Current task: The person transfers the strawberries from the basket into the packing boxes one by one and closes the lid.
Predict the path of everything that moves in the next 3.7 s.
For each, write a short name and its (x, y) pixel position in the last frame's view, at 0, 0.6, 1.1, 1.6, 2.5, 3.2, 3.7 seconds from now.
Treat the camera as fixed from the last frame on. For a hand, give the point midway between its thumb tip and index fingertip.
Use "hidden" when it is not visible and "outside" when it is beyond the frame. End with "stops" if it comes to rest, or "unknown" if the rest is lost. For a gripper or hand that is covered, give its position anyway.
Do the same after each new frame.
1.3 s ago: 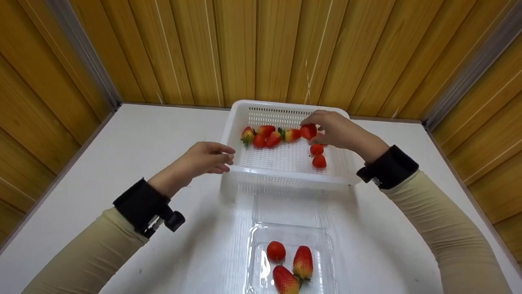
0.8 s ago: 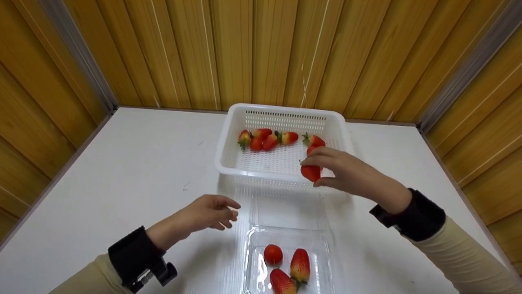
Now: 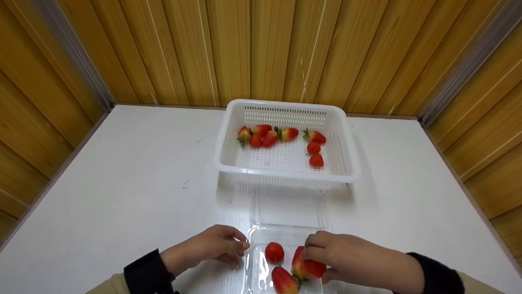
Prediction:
red cherry: (315, 266) (313, 280) (311, 282) (310, 285) (308, 283) (309, 276) (309, 276)
large red and yellow strawberry: (299, 262) (299, 262) (294, 256) (291, 253) (281, 253) stops
left hand: (253, 250) (256, 255) (255, 255) (255, 254) (255, 250) (211, 152) (212, 116)
right hand: (316, 277) (311, 289) (307, 293) (305, 293) (307, 290) (317, 185) (315, 125)

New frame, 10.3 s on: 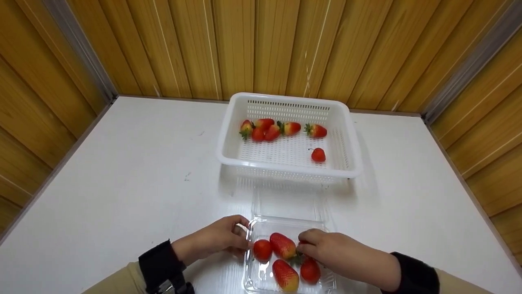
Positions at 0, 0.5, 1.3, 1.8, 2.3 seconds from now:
red cherry: (305, 247) (304, 259) (305, 256) stops
left hand: (257, 243) (257, 242) (252, 239) (248, 204) (236, 119)
right hand: (310, 261) (307, 264) (312, 265) (316, 237) (321, 145)

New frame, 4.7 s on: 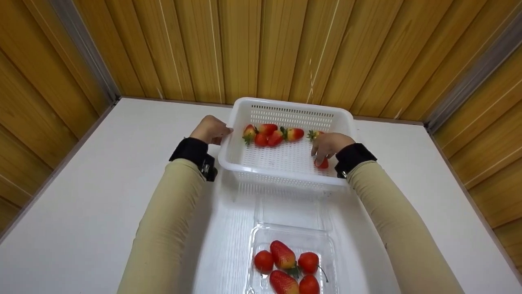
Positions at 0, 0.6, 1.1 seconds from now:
red cherry: (322, 163) (322, 162) (321, 147)
right hand: (320, 164) (321, 165) (322, 152)

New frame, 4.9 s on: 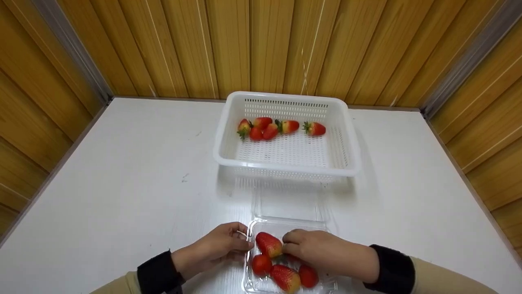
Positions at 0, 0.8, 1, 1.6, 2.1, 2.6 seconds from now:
left hand: (257, 245) (256, 244) (252, 242) (231, 201) (219, 127) (216, 96)
right hand: (294, 260) (295, 258) (296, 256) (306, 240) (317, 153) (315, 95)

